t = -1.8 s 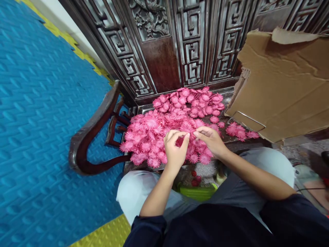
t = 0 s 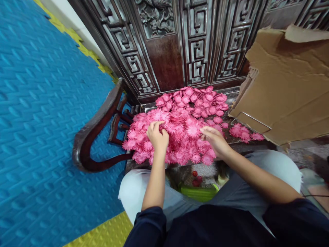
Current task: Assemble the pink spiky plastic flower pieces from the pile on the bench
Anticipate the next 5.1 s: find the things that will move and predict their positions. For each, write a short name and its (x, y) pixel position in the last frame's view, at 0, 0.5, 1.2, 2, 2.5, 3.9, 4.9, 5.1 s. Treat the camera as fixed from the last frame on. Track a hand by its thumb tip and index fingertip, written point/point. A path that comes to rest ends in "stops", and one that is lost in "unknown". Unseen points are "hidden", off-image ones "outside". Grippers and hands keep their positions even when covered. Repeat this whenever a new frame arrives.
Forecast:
stack of pink spiky flower pieces: (193, 129) (193, 129) (196, 133) (195, 134) (196, 134) (205, 121) (195, 133) (195, 134)
left hand: (162, 131)/(165, 124) (159, 127)/(157, 117) (195, 134)/(193, 133) (189, 132)/(191, 134) (194, 135)/(194, 135) (142, 125)/(144, 126) (194, 135)/(192, 134) (196, 135)/(194, 134)
right hand: (201, 130)/(202, 133) (201, 130)/(202, 133) (198, 135)/(197, 135) (198, 133)/(198, 135) (197, 135)/(197, 133) (212, 122)/(212, 126) (198, 133)/(198, 134) (197, 135)/(197, 136)

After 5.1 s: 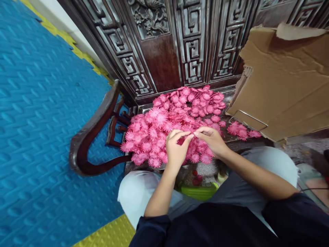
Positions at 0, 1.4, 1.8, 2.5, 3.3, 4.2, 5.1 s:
stack of pink spiky flower pieces: (192, 133) (191, 131) (192, 133) (191, 127) (191, 132) (192, 134) (193, 126)
left hand: (193, 135)/(191, 134) (190, 132)/(189, 132) (191, 132)/(191, 133) (136, 127)/(136, 127) (190, 134)/(188, 132) (191, 135)/(191, 135) (142, 128)/(142, 130)
right hand: (193, 134)/(193, 135) (193, 133)/(193, 133) (194, 134)/(194, 133) (198, 127)/(201, 132) (193, 134)/(193, 134) (194, 135)/(190, 135) (201, 127)/(203, 131)

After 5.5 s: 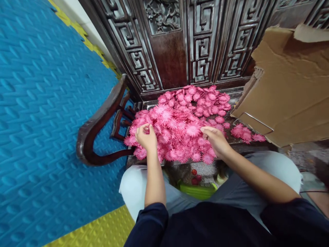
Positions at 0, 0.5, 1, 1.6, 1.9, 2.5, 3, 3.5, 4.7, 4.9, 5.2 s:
stack of pink spiky flower pieces: (193, 130) (202, 131) (199, 131) (201, 129) (199, 130) (196, 135) (196, 139) (198, 141) (198, 136) (196, 140) (196, 140)
left hand: (151, 126)/(151, 125) (201, 133)/(200, 132) (197, 130)/(197, 132) (169, 127)/(171, 130) (153, 123)/(154, 125) (191, 137)/(190, 136) (195, 139)/(193, 138) (196, 141)/(195, 142) (188, 140)/(190, 141) (193, 139)/(193, 141) (194, 139)/(193, 142)
right hand: (201, 130)/(203, 135) (204, 133)/(202, 134) (200, 133)/(198, 132) (207, 130)/(209, 133) (207, 131)/(209, 134) (200, 134)/(199, 133) (196, 140)/(197, 139) (198, 142)/(198, 142) (204, 135)/(203, 136) (198, 140)/(198, 140) (197, 142)/(198, 140)

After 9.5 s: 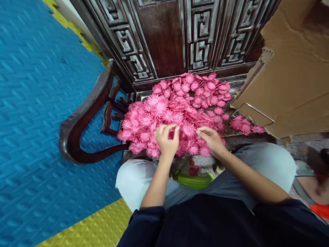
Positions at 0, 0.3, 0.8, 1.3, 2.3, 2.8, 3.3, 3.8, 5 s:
stack of pink spiky flower pieces: (189, 129) (195, 133) (192, 135) (192, 129) (195, 132) (195, 135) (195, 135) (199, 127) (198, 137)
left hand: (176, 127)/(174, 126) (195, 134)/(194, 133) (191, 134)/(190, 137) (167, 129)/(168, 133) (195, 134)/(193, 133) (194, 135)/(193, 136) (193, 135)/(194, 135) (172, 129)/(173, 130) (167, 129)/(167, 130)
right hand: (196, 132)/(196, 132) (196, 133)/(196, 134) (194, 135)/(194, 136) (200, 129)/(200, 131) (196, 135)/(197, 134) (196, 137)/(197, 135) (196, 135)/(196, 136) (206, 126)/(205, 129) (204, 133)/(204, 133)

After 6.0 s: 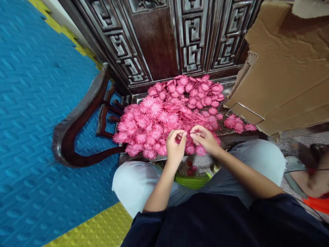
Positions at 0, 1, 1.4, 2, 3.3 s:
pink spiky flower piece: hidden hidden (188, 135) (176, 131) hidden
left hand: (185, 133)/(185, 134) (187, 132)/(187, 133) (189, 135)/(188, 135) (167, 130)/(169, 131) (191, 137)/(189, 137)
right hand: (190, 135)/(192, 135) (191, 133)/(191, 135) (191, 134)/(191, 135) (197, 128)/(197, 130) (191, 137)/(191, 137)

